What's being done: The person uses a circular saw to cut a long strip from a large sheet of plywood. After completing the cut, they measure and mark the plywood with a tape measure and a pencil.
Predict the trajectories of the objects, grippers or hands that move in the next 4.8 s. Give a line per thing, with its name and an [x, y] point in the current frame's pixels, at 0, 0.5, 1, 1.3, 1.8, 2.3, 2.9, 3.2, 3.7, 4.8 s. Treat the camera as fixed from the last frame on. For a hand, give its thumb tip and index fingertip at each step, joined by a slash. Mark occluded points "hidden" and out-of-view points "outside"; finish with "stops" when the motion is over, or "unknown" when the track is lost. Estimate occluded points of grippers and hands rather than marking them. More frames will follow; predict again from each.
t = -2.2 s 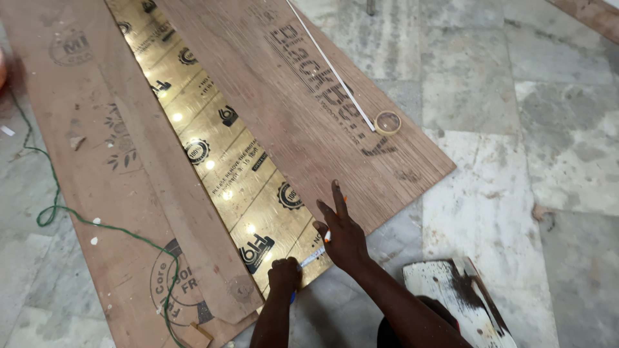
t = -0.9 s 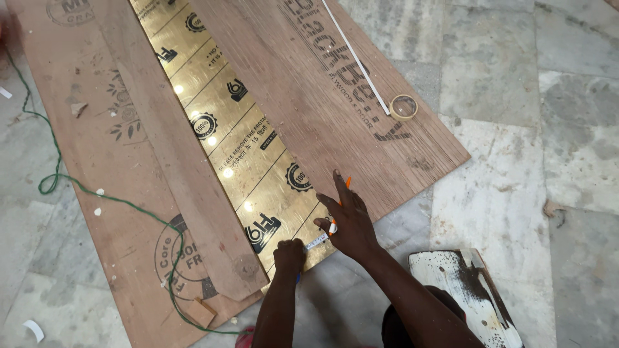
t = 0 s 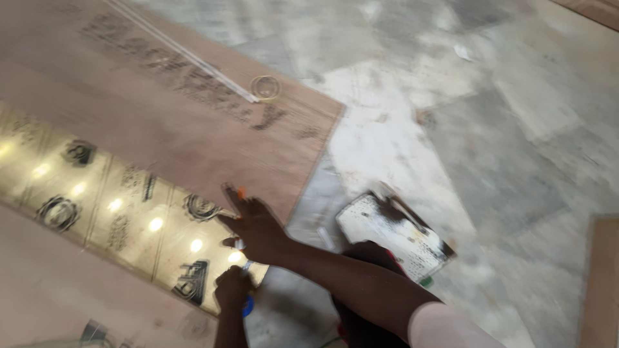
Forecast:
blue tape measure: [247, 302] [243, 305] [246, 300] [250, 297] [246, 263] stops
orange and white pen: [239, 217] [247, 210] [244, 215] [243, 228] [220, 226] [219, 232] [220, 231] [222, 234] [224, 237] [224, 246]
left hand: [250, 283]/[241, 281] [248, 276]/[239, 274] [245, 274]/[240, 275] stops
right hand: [226, 246]/[220, 216] [235, 234]/[232, 206] [245, 225]/[226, 205] [250, 232]/[226, 215] [216, 233]/[210, 191] [218, 235]/[200, 209] [224, 239]/[210, 210] [224, 241]/[211, 220] [228, 243]/[218, 226] [231, 247]/[213, 235]

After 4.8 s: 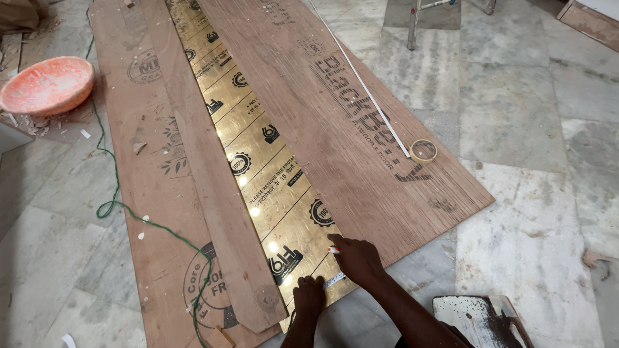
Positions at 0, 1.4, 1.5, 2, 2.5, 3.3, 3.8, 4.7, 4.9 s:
blue tape measure: [331, 281] [333, 282] [334, 281] [331, 294] [273, 309] [282, 283] [258, 294] [284, 290] [289, 290]
orange and white pen: [334, 250] [344, 255] [343, 255] [316, 256] [292, 264] [311, 253] [271, 293] [278, 280] [279, 278]
left hand: [320, 286]/[320, 283] [323, 286]/[323, 283] [322, 285]/[323, 282] [324, 279]/[324, 272] [253, 299]/[248, 293] [256, 274]/[258, 271] [256, 289]/[260, 289] [275, 288]/[278, 283] [278, 288]/[281, 284]
right hand: [338, 255]/[331, 237] [343, 258]/[325, 242] [343, 258]/[324, 243] [302, 251]/[295, 242] [282, 254]/[275, 243] [299, 265]/[292, 232] [272, 307]/[239, 296] [266, 293]/[249, 270] [269, 289]/[249, 269]

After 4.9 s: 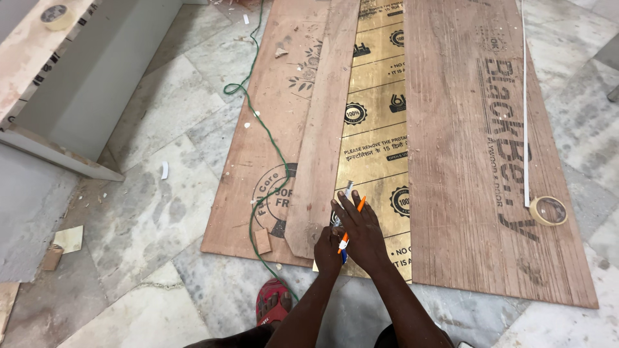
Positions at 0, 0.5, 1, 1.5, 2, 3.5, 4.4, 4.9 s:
blue tape measure: [341, 242] [340, 266] [347, 254] [352, 265] [418, 233] [364, 269] [369, 263] [366, 260]
orange and white pen: [352, 225] [378, 216] [382, 214] [393, 224] [415, 225] [408, 228] [440, 237] [474, 245]
left hand: [334, 233]/[337, 232] [343, 253]/[342, 255] [348, 234]/[347, 234] [353, 246]/[357, 242] [383, 251]/[380, 246] [373, 246]/[375, 241] [374, 251]/[373, 250] [358, 259]/[358, 258]
right hand: [337, 228]/[334, 202] [364, 215]/[363, 202] [369, 212]/[373, 195] [382, 223]/[385, 205] [405, 226]/[411, 213] [400, 231]/[404, 214] [440, 230]/[435, 220] [470, 232]/[471, 226]

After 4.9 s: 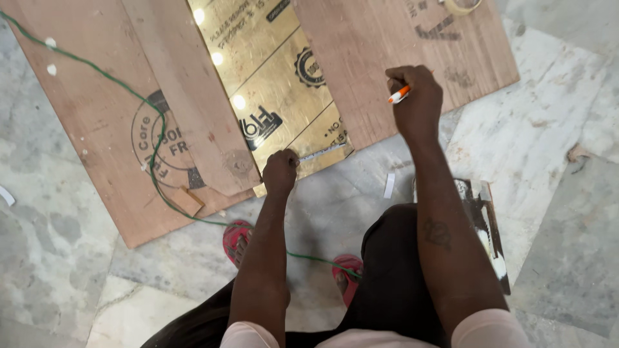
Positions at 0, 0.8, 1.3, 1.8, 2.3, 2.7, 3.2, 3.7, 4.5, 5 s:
orange and white pen: [400, 94] [369, 142] [368, 142] [370, 141] [370, 141] [372, 140] [358, 145] [355, 149] [360, 141] [378, 140]
right hand: [392, 79]/[391, 72] [361, 148]/[357, 142] [355, 143]/[354, 138] [352, 142]/[354, 137] [352, 143]/[354, 138] [364, 129]/[364, 122] [352, 141]/[348, 144] [346, 150]/[343, 150] [351, 141]/[348, 134] [366, 134]/[364, 133]

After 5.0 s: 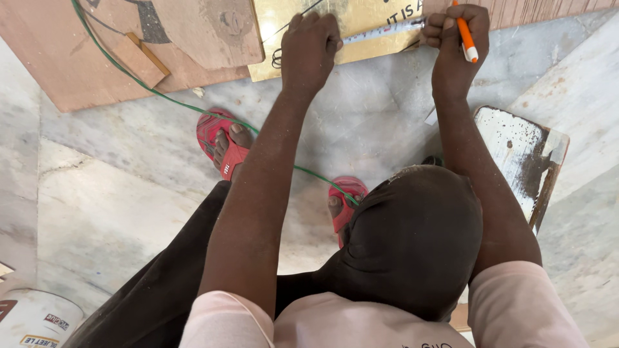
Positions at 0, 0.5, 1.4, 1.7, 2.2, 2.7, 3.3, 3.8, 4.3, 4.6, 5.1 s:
blue tape measure: [349, 40] [348, 41] [344, 37] [343, 39] [331, 41] stops
orange and white pen: [465, 34] [457, 39] [439, 38] [436, 37] [435, 38] [432, 38] [516, 22] [409, 49] stops
left hand: [338, 37]/[329, 41] [338, 38]/[330, 39] [331, 39]/[326, 40] [334, 43]/[325, 40] [317, 43]/[311, 39] [317, 48]/[316, 41] stops
right hand: [450, 18]/[450, 14] [435, 24]/[442, 23] [427, 19]/[436, 19] [430, 19]/[437, 17] [429, 21]/[437, 20] [407, 24]/[429, 21] [482, 7]/[477, 0] [392, 45]/[389, 41] [389, 50]/[382, 39] stops

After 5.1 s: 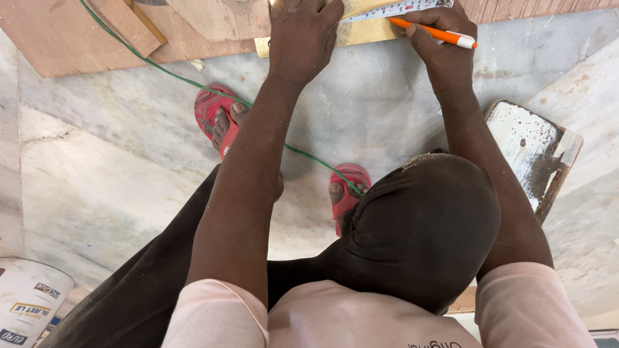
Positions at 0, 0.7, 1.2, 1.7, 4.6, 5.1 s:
orange and white pen: [434, 33] [432, 34] [422, 37] [412, 38] stops
right hand: [411, 30]/[407, 20] [410, 33]/[403, 22] [399, 37]/[392, 22] [392, 34]/[384, 22] stops

